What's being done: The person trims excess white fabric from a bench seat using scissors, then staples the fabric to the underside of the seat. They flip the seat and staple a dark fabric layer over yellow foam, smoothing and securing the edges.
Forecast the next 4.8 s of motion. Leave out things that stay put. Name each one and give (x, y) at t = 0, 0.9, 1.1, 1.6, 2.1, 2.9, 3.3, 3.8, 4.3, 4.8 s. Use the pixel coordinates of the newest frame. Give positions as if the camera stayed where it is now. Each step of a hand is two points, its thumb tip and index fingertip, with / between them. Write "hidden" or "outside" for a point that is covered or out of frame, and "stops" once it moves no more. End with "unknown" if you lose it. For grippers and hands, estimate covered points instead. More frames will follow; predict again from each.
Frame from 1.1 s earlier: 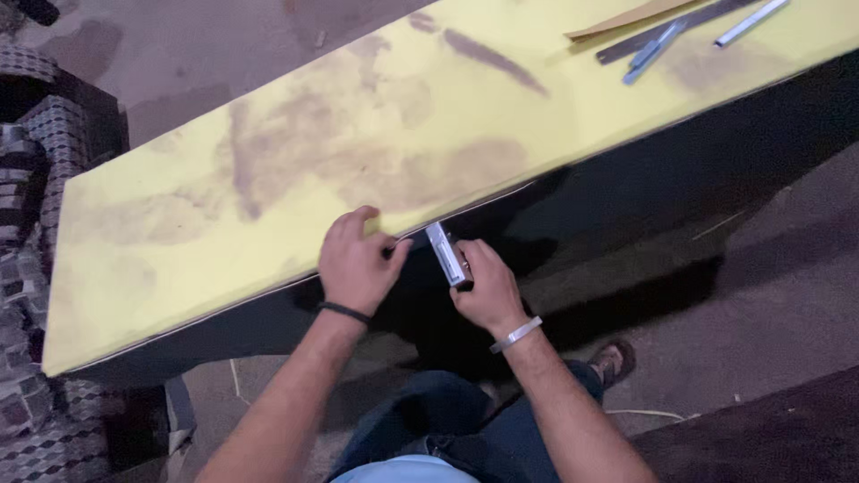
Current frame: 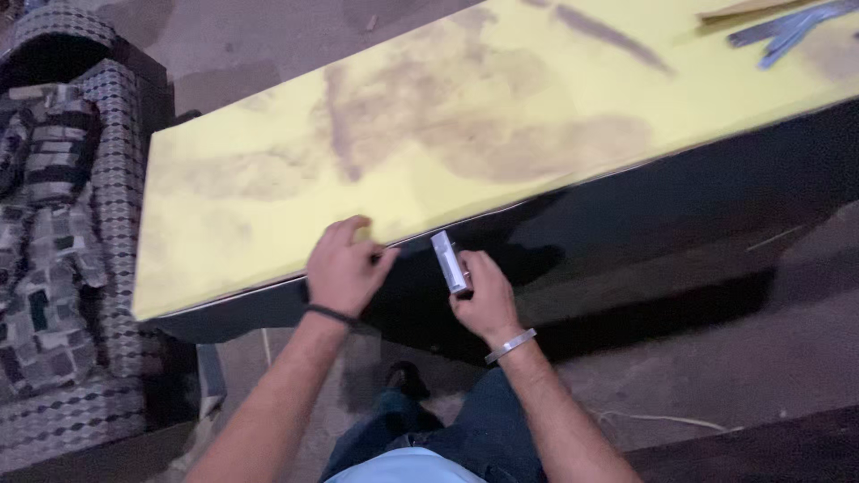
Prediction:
metal staple gun with red handle: (451, 264) (331, 307) (327, 306) (379, 353) (523, 330) (756, 202) outside outside outside outside
left hand: (395, 254)/(378, 253) (294, 288)/(281, 282) (297, 288)/(280, 277) (315, 288)/(300, 259) (460, 229)/(448, 193) (497, 140)/(496, 135) (787, 31)/(783, 24) (802, 3)/(787, 11) (778, 3)/(764, 8) (796, 61)/(788, 65)
right hand: (461, 292)/(464, 257) (338, 332)/(340, 299) (334, 324)/(338, 302) (373, 385)/(380, 352) (494, 363)/(512, 312) (714, 215)/(730, 194) outside outside outside outside

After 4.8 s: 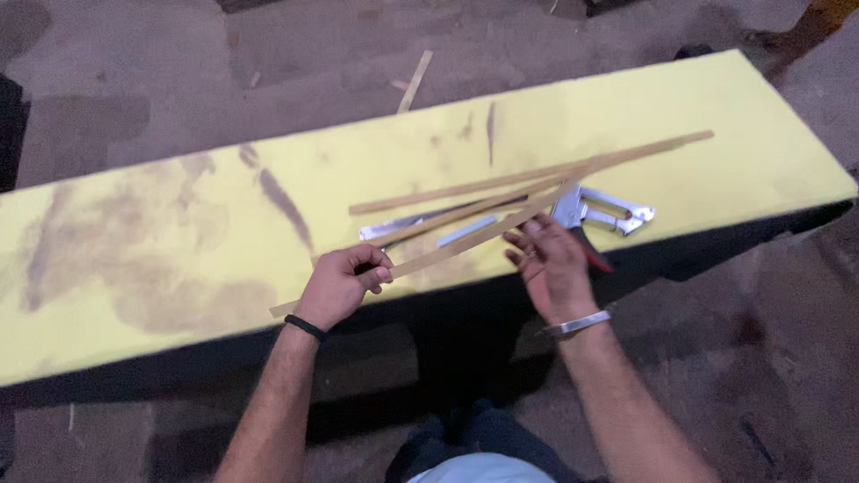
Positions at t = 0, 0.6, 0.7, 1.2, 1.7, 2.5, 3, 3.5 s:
long tan cardboard strip: (436, 255) (514, 288) (519, 291) (564, 286) (554, 289) (536, 308) (520, 351) (501, 307)
left hand: (387, 272)/(388, 271) (371, 319)/(383, 306) (379, 322)/(388, 311) (363, 345)/(356, 328) (327, 349)/(325, 318) (400, 325)/(389, 307) (537, 304)/(536, 297) (504, 282)/(497, 279)
right hand: (535, 224)/(527, 210) (627, 249)/(613, 245) (631, 252)/(618, 249) (661, 248)/(655, 244) (652, 259)/(650, 256) (615, 285)/(611, 286) (628, 294)/(632, 266) (557, 264)/(586, 209)

